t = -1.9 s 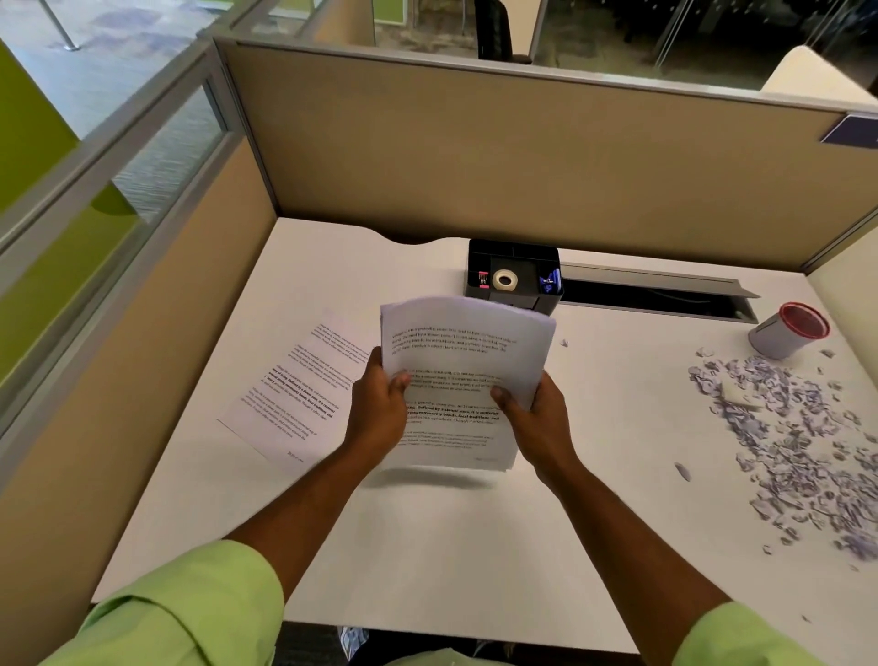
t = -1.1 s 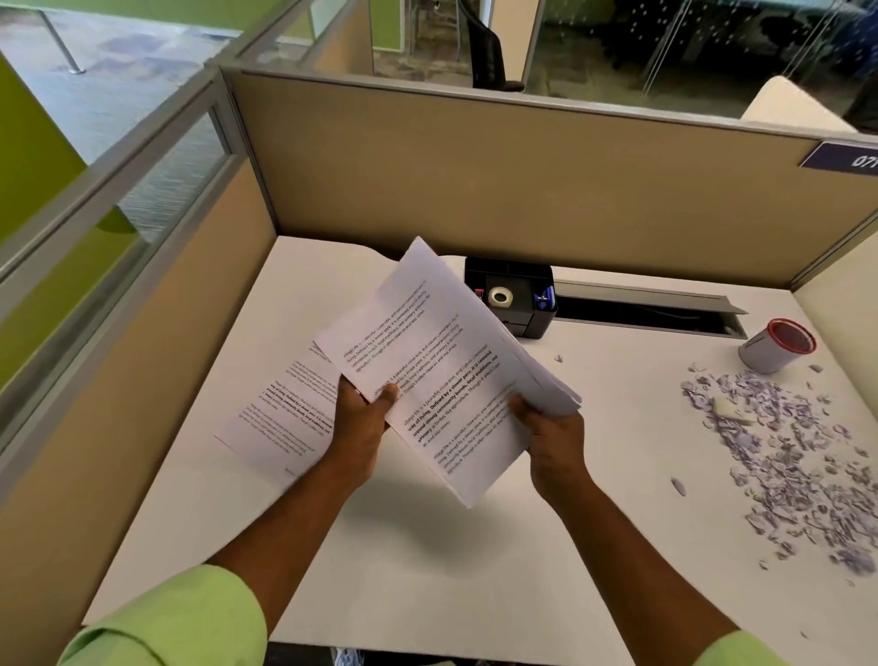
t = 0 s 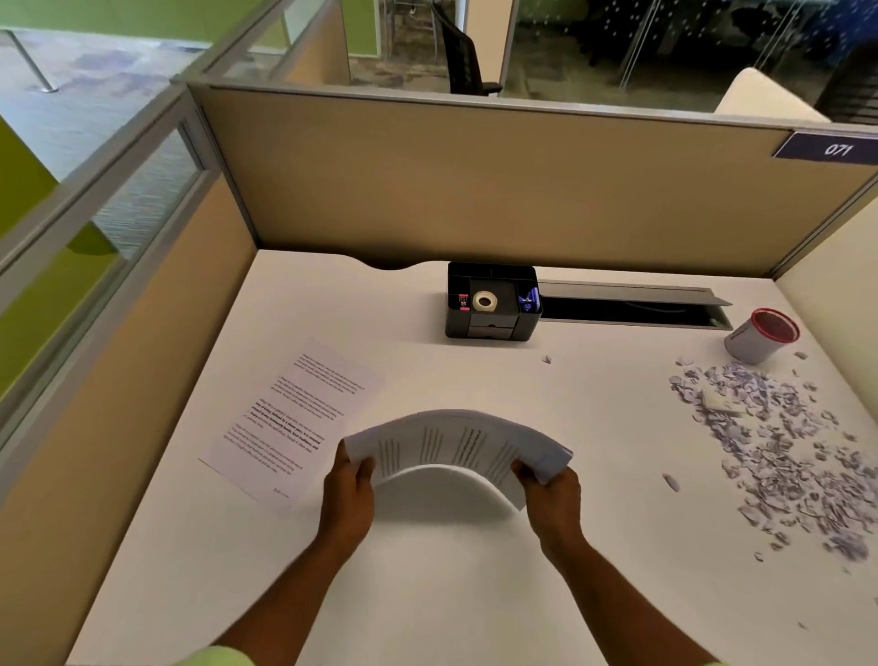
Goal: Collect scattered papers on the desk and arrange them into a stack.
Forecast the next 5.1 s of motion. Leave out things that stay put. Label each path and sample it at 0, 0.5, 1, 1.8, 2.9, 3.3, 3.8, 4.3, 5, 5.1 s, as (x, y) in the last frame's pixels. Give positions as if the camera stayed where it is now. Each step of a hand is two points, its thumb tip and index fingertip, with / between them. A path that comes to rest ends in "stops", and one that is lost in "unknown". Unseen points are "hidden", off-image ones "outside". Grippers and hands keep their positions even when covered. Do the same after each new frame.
stack of printed papers: (456, 445) (465, 408) (459, 365) (468, 395) (462, 419) (457, 422) (441, 438) (419, 439) (471, 418) (488, 394)
single printed sheet: (291, 422) (291, 422) (291, 422) (291, 422) (291, 422) (291, 422) (285, 417) (294, 418) (384, 411) (401, 401)
left hand: (369, 463)/(363, 440) (359, 429)/(310, 414) (397, 377)/(399, 360) (410, 394)/(407, 372) (407, 402)/(397, 380) (377, 417)/(355, 411) (279, 457)/(227, 423) (266, 450)/(242, 441) (352, 448)/(342, 420) (364, 433)/(354, 417)
right hand: (518, 467)/(521, 452) (522, 453)/(521, 442) (493, 443)/(500, 422) (509, 397)/(519, 382) (495, 429)/(496, 406) (485, 428)/(484, 416) (452, 448)/(461, 440) (434, 451)/(442, 440) (439, 437)/(445, 424) (451, 431)/(450, 419)

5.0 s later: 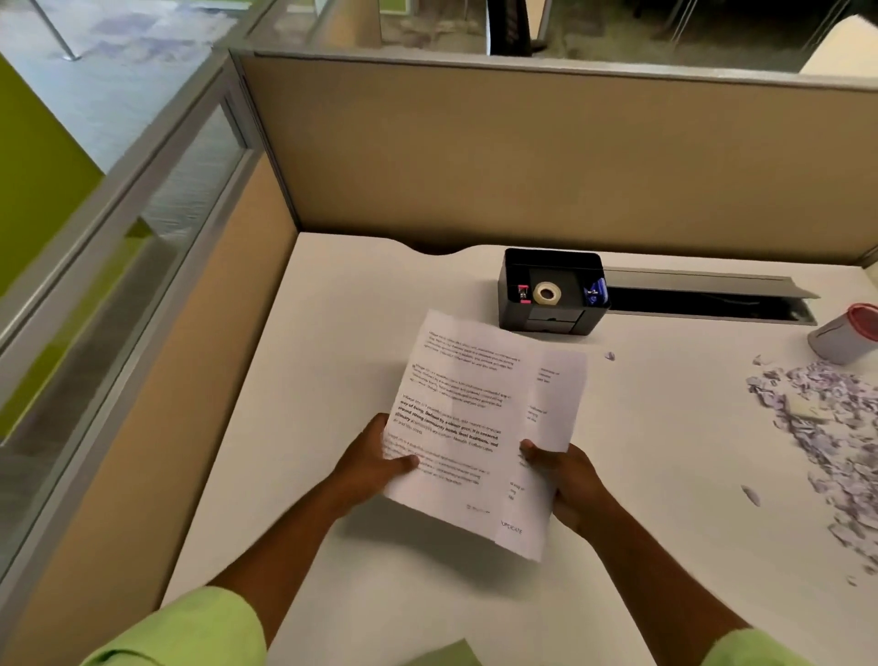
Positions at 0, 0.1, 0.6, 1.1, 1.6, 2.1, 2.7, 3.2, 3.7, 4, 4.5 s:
stack of printed papers: (547, 428) (568, 404) (589, 436) (548, 467) (538, 453) (536, 436) (579, 397) (586, 451) (527, 385) (518, 412) (518, 420)
single printed sheet: (460, 423) (479, 414) (513, 446) (472, 407) (438, 384) (423, 378) (504, 422) (511, 406) (532, 388) (522, 414) (523, 426)
left hand: (421, 457)/(407, 426) (435, 444)/(420, 423) (479, 423)/(480, 429) (437, 384)/(471, 389) (423, 402)/(429, 381) (428, 351)/(411, 356) (469, 401)/(480, 400) (477, 398)/(457, 371) (471, 382)/(468, 359) (458, 414)/(461, 379) (445, 413)/(465, 381)
right hand: (514, 449)/(515, 431) (530, 445)/(522, 428) (572, 456)/(552, 434) (575, 462)/(552, 440) (561, 455)/(542, 434) (555, 443)/(543, 420) (552, 421)/(533, 398) (564, 397)/(565, 381) (571, 394)/(591, 378) (562, 418)/(589, 390) (564, 402)/(578, 385)

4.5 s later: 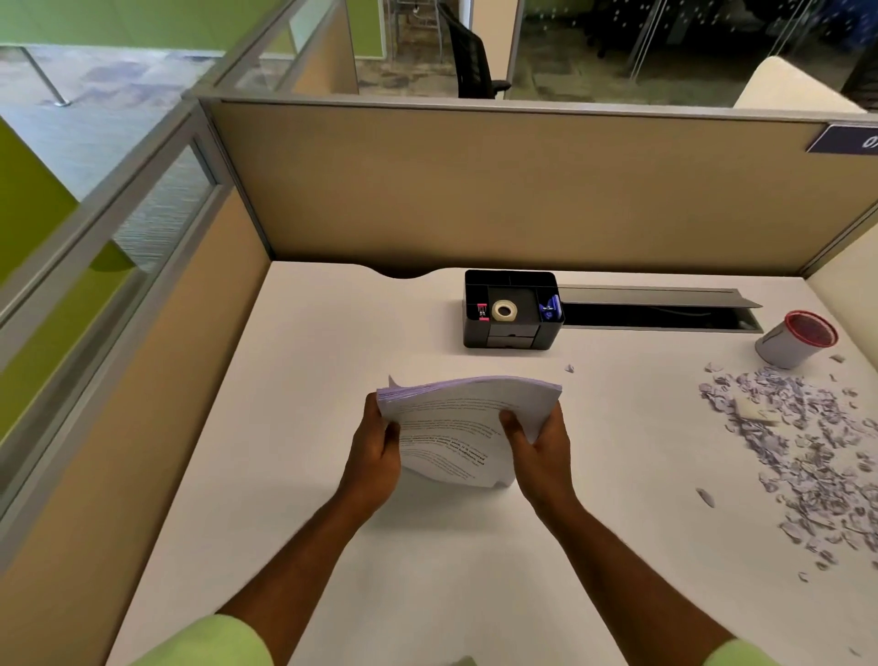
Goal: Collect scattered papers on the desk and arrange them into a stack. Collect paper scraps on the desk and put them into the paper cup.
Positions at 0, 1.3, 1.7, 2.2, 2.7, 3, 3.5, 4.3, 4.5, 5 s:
stack of printed papers: (462, 428) (466, 428) (468, 429) (424, 403) (404, 387) (397, 374) (405, 361) (409, 359) (410, 359) (403, 357)
single printed sheet: (460, 431) (465, 430) (468, 428) (423, 402) (402, 385) (394, 371) (402, 357) stops
left hand: (393, 424)/(408, 391) (417, 438)/(414, 414) (410, 434)/(411, 418) (370, 402)/(373, 388) (347, 409)/(359, 396) (341, 390)/(350, 380) (355, 369)/(358, 365) (356, 371)/(357, 372) (360, 369)/(359, 368) (380, 406)/(372, 375)
right hand: (506, 409)/(520, 393) (498, 437)/(507, 414) (489, 446)/(501, 431) (461, 436)/(463, 416) (435, 416)/(440, 402) (435, 405)/(434, 391) (440, 382)/(446, 372) (436, 378)/(458, 376) (435, 378)/(460, 373) (468, 410)/(495, 394)

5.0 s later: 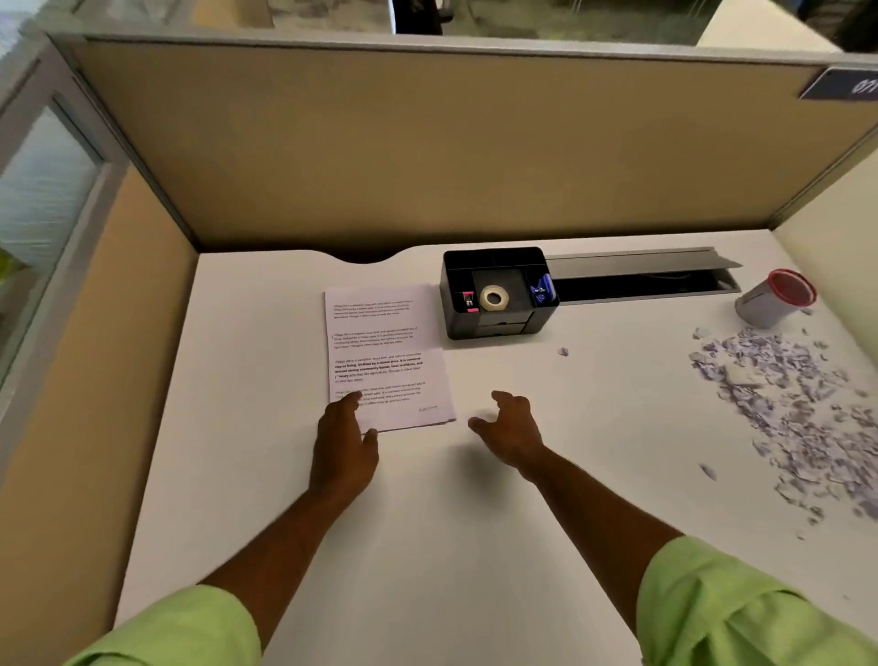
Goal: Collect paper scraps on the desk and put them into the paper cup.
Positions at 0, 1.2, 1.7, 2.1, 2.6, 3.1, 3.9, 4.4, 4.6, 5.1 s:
pile of paper scraps: (793, 409) (793, 409) (793, 409) (793, 409) (793, 409) (747, 401) (735, 404) (695, 404) (702, 405) (692, 412)
left hand: (371, 432)/(356, 395) (531, 505)/(502, 445) (556, 514)/(516, 452) (632, 535)/(594, 469) (740, 554)/(676, 479) (731, 556)/(678, 482) (737, 514)/(695, 451) (748, 486)/(693, 416) stops
right hand: (470, 419)/(495, 394) (582, 405)/(579, 362) (690, 478)/(699, 435) (677, 548)/(662, 491) (793, 549)/(768, 492) (786, 492)/(768, 447) (817, 469)/(841, 451) outside (857, 438)/(875, 422) (863, 400)/outside

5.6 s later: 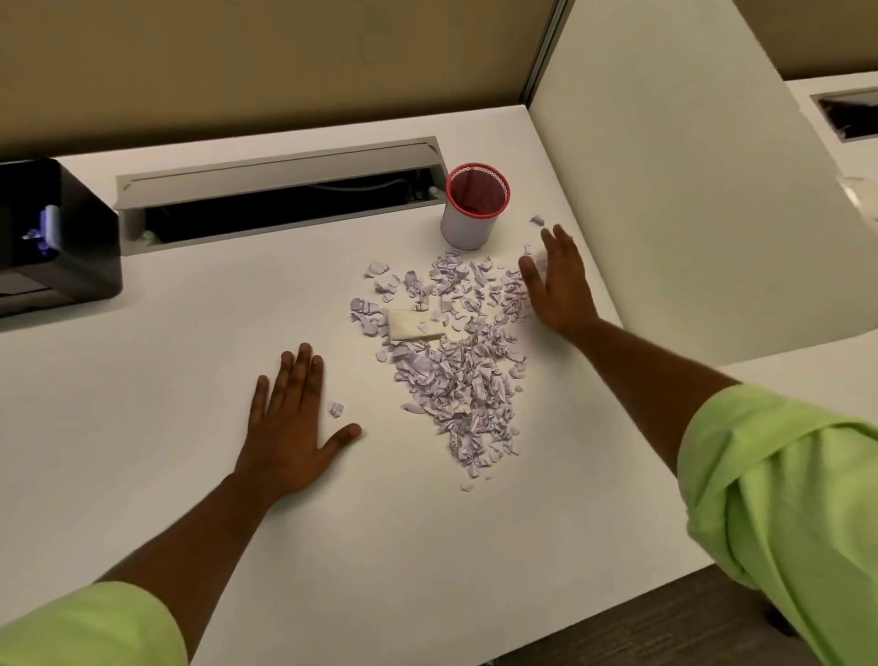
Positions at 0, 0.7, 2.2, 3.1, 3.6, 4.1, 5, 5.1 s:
pile of paper scraps: (456, 357) (450, 358) (452, 378) (446, 397) (446, 398) (441, 376) stops
folded white paper piece: (414, 324) (414, 324) (406, 335) (404, 363) (418, 372) (412, 361) stops
left hand: (354, 423)/(315, 359) (349, 415)/(317, 353) (353, 421)/(314, 351) (347, 418)/(314, 349) (430, 373)/(395, 331) (402, 427)/(361, 380) (383, 405)/(346, 351) (384, 406)/(348, 349)
right hand: (523, 257)/(543, 237) (484, 322)/(490, 279) (358, 314)/(349, 272) (404, 339)/(398, 306) (431, 343)/(431, 304) (466, 418)/(518, 393) (471, 394)/(459, 368) (474, 391)/(462, 370)

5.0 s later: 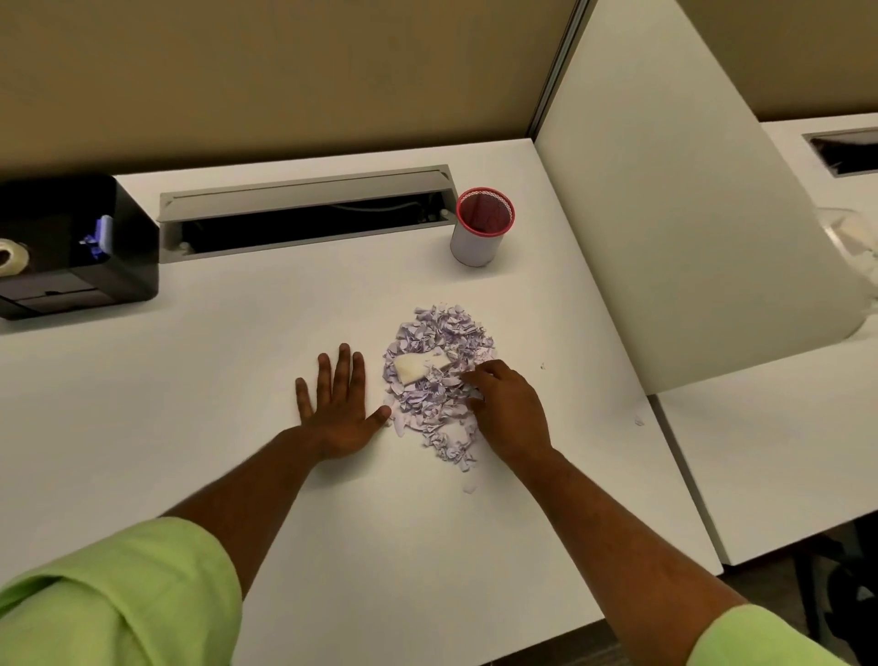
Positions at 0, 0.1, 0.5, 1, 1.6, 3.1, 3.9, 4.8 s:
folded white paper piece: (418, 365) (418, 365) (418, 365) (418, 365) (418, 365) (415, 360) (449, 246) (496, 191)
pinch of paper scraps: (464, 375) (463, 375) (476, 369) (501, 216) (473, 218) hidden hidden hidden
small bunch of paper scraps: hidden hidden hidden hidden hidden (490, 342) (496, 204) (500, 221)
left hand: (390, 407)/(358, 356) (391, 409)/(360, 354) (399, 425)/(364, 347) (387, 460)/(359, 345) (386, 455)/(357, 342) (410, 376)/(407, 371) (464, 265)/(450, 256) (501, 204)/(475, 194)
right hand: (474, 400)/(464, 375) (478, 398)/(466, 377) (485, 376)/(478, 365) (497, 221)/(503, 212) (484, 214)/(476, 204) (479, 346)/(481, 346) (494, 212)/(498, 209) (524, 205)/(514, 194)

